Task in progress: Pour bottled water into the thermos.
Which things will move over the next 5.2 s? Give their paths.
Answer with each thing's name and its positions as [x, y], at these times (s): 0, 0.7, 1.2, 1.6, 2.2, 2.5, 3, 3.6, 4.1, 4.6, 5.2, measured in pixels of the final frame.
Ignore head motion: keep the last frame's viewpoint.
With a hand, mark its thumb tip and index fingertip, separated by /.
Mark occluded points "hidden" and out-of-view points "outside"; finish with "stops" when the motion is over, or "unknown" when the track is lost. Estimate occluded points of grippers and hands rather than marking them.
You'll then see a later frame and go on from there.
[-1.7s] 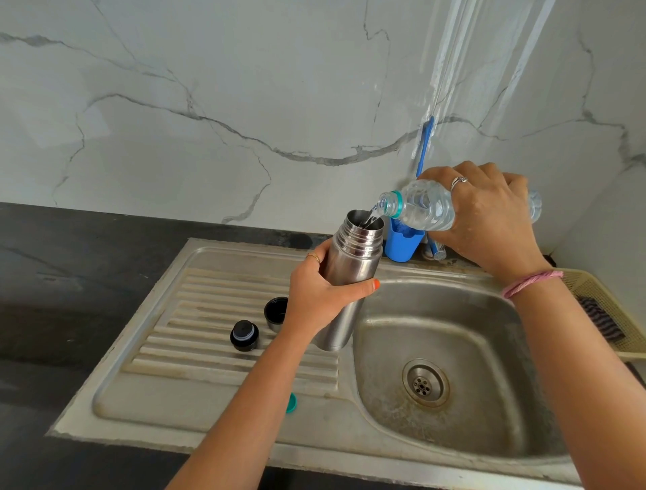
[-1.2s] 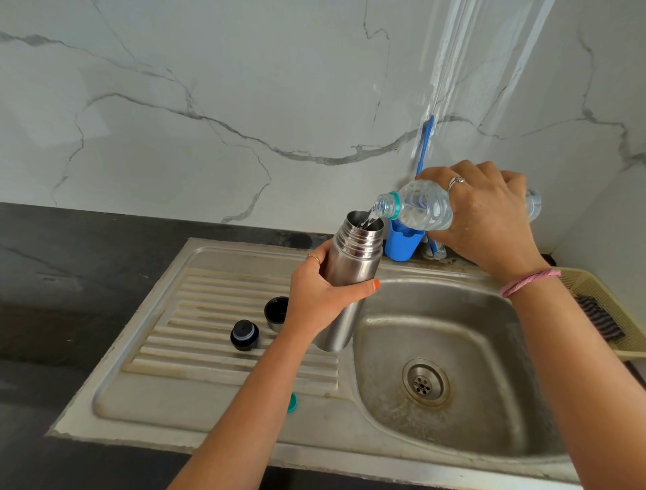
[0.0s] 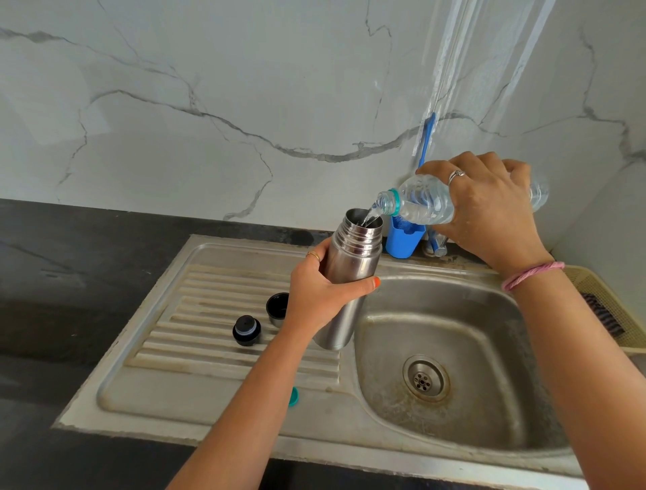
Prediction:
clear plastic water bottle with teal label: [462, 198] [464, 195] [463, 192] [463, 189] [461, 186] [463, 185] [462, 182] [461, 171] [458, 163] [452, 151] [446, 150]
right hand: [424, 219]/[432, 168] [430, 210]/[433, 165] [434, 207]/[431, 163] [436, 205]/[430, 161] [435, 201]/[425, 158] [442, 198]/[426, 156] [454, 185]/[426, 150] [452, 161]/[417, 144] [442, 156]/[408, 141] [433, 147]/[398, 142] [424, 149]/[391, 143]

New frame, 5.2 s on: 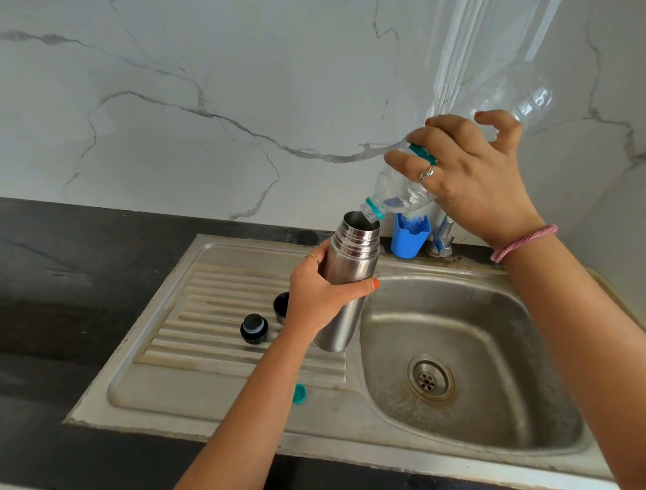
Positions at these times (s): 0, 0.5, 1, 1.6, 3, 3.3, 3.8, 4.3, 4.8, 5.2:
stainless steel thermos: [347, 281] [333, 275] [312, 274] [293, 279] [290, 274] [290, 258] [289, 230] [262, 232] [253, 248] [252, 256]
clear plastic water bottle with teal label: [456, 150] [429, 192] [381, 286] [340, 375] stops
left hand: [375, 285]/[348, 244] [361, 278]/[338, 240] [338, 275]/[316, 241] [319, 280]/[297, 249] [314, 273]/[293, 243] [314, 256]/[293, 228] [310, 229]/[292, 202] [281, 232]/[262, 207] [272, 249]/[254, 223] [269, 258]/[250, 234]
right hand: [434, 149]/[401, 143] [411, 214]/[403, 165] [352, 297]/[373, 259] [325, 394]/[337, 346] [356, 322]/[359, 292] [312, 290]/[317, 240] [281, 254]/[292, 212] [256, 255]/[269, 218] [252, 269]/[262, 236] [251, 278]/[260, 243]

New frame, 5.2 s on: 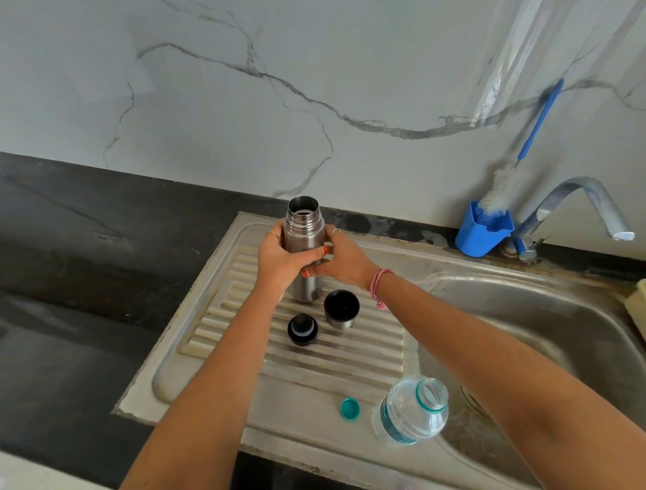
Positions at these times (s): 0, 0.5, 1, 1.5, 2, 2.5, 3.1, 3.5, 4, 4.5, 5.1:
clear plastic water bottle with teal label: [411, 412] [411, 412] [411, 412] [411, 412] [411, 412] [408, 399] [426, 383] [434, 381] [438, 389] [429, 366] [419, 239]
teal bottle cap: [349, 409] [349, 409] [349, 409] [349, 409] [348, 410] [359, 364] [429, 331] [412, 319] [431, 317] [417, 298] [443, 183]
left hand: [325, 255]/[303, 224] [326, 256]/[294, 220] [317, 263]/[269, 221] [327, 343]/[330, 322] [358, 417]/[355, 371] [367, 367]/[362, 352] [430, 328]/[409, 313] [431, 301]/[413, 296] [426, 293]/[432, 280] [422, 278]/[412, 266] [284, 190]/[289, 186]
right hand: [302, 274]/[311, 232] [311, 281]/[319, 232] [364, 285]/[366, 260] [440, 361]/[434, 338] [411, 478]/[408, 384] [401, 433]/[410, 376] [410, 403]/[429, 352] [416, 400]/[430, 343] [432, 405]/[425, 354] [421, 374]/[418, 337] [412, 242]/[427, 227]

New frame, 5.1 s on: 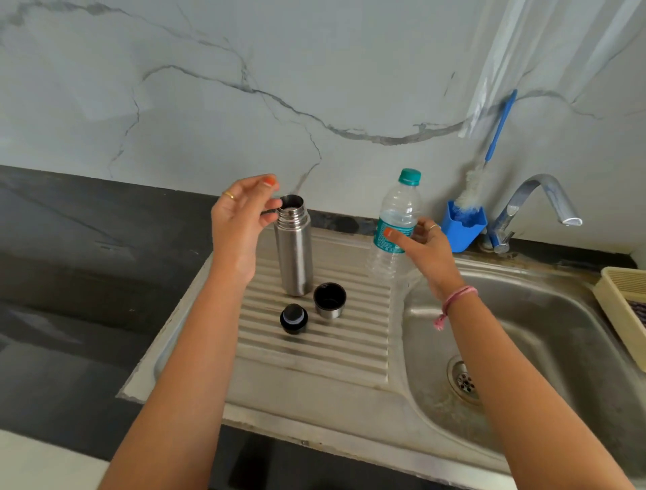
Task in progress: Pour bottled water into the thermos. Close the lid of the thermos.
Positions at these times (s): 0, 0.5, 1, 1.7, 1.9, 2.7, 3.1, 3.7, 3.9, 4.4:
stainless steel thermos: [294, 248] [294, 248] [294, 248] [294, 248] [294, 248] [294, 248] [294, 248] [293, 247] [294, 247] [288, 234]
clear plastic water bottle with teal label: [395, 229] [356, 195] [348, 189] stops
teal bottle cap: [410, 177] [364, 159] [354, 157] stops
black thermos stopper: [294, 318] [294, 318] [294, 318] [294, 318] [294, 318] [291, 307] [318, 287] [408, 252] [399, 245] [387, 199]
left hand: [271, 183]/[275, 179] [244, 222]/[246, 220] [253, 233]/[256, 231] [255, 241]/[257, 238] [253, 248]/[254, 245] [307, 320]/[294, 300] [338, 309]/[320, 271] [317, 253]/[275, 227] [317, 251]/[288, 233] [316, 237]/[286, 217]
right hand: [388, 232]/[403, 219] [350, 200]/[371, 189] [344, 197]/[363, 186] [342, 200]/[368, 183] [350, 205]/[377, 189] [344, 297]/[353, 284] [336, 274]/[311, 278] [394, 253]/[409, 232] [388, 247]/[402, 226] [383, 201]/[395, 176]

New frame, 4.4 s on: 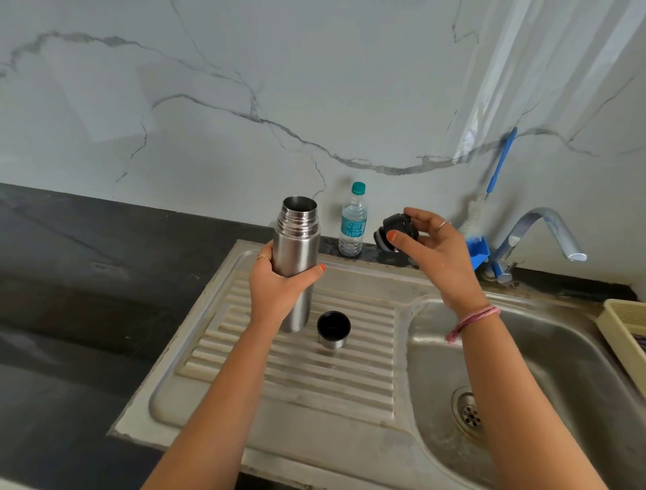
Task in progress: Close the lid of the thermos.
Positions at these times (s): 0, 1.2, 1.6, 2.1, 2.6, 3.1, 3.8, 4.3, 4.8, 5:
stainless steel thermos: [296, 265] [385, 330] [388, 338] [378, 342] [380, 349] [353, 330] [332, 320] [303, 310] [294, 309] [293, 310]
black thermos stopper: [397, 232] [422, 250] [418, 256] [405, 268] [410, 279] [377, 266] [345, 253] [310, 250] [297, 249] [296, 250]
left hand: [324, 268]/[294, 247] [424, 344]/[386, 302] [428, 348]/[392, 310] [418, 352]/[383, 317] [414, 363]/[381, 319] [394, 342]/[358, 308] [359, 332]/[333, 299] [330, 317]/[300, 288] [320, 315]/[291, 291] [321, 315]/[290, 291]
right hand: [393, 235]/[404, 210] [390, 272]/[403, 230] [410, 284]/[387, 234] [408, 287]/[380, 239] [393, 315]/[355, 263] [338, 270]/[356, 258] [315, 277]/[316, 256] [333, 280]/[334, 250] [318, 352]/[319, 326] [314, 339]/[319, 330]

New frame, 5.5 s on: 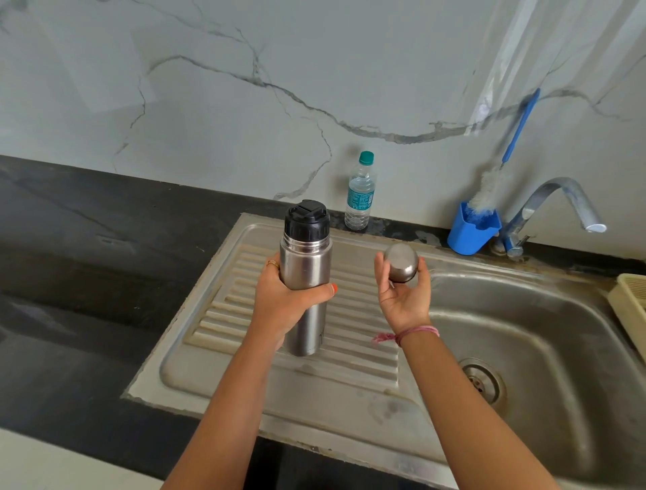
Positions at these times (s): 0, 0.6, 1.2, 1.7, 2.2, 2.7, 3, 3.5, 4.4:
stainless steel thermos: [305, 285] [337, 298] [362, 306] [388, 283] [392, 285] [388, 301] [396, 298] [388, 295] [345, 269]
black thermos stopper: [307, 221] [350, 228] hidden hidden hidden hidden hidden hidden hidden
steel thermos cup lid with black interior: [401, 263] [424, 232] [457, 289] [479, 232] [458, 229] [458, 254] [494, 267] [462, 232] [344, 201]
left hand: [335, 293]/[303, 266] [370, 308]/[337, 275] [400, 315]/[362, 277] [441, 288]/[383, 238] [433, 196]/[398, 164] [438, 234]/[396, 162] [348, 217]/[351, 194] [444, 220]/[422, 196] [377, 196]/[355, 182]
right hand: [414, 255]/[382, 257] [399, 220]/[394, 194] [369, 237]/[394, 214] [360, 331]/[376, 281] [363, 328]/[393, 279] [364, 353]/[383, 289] [371, 347]/[394, 287] [368, 356]/[368, 295] [324, 324]/[341, 265]

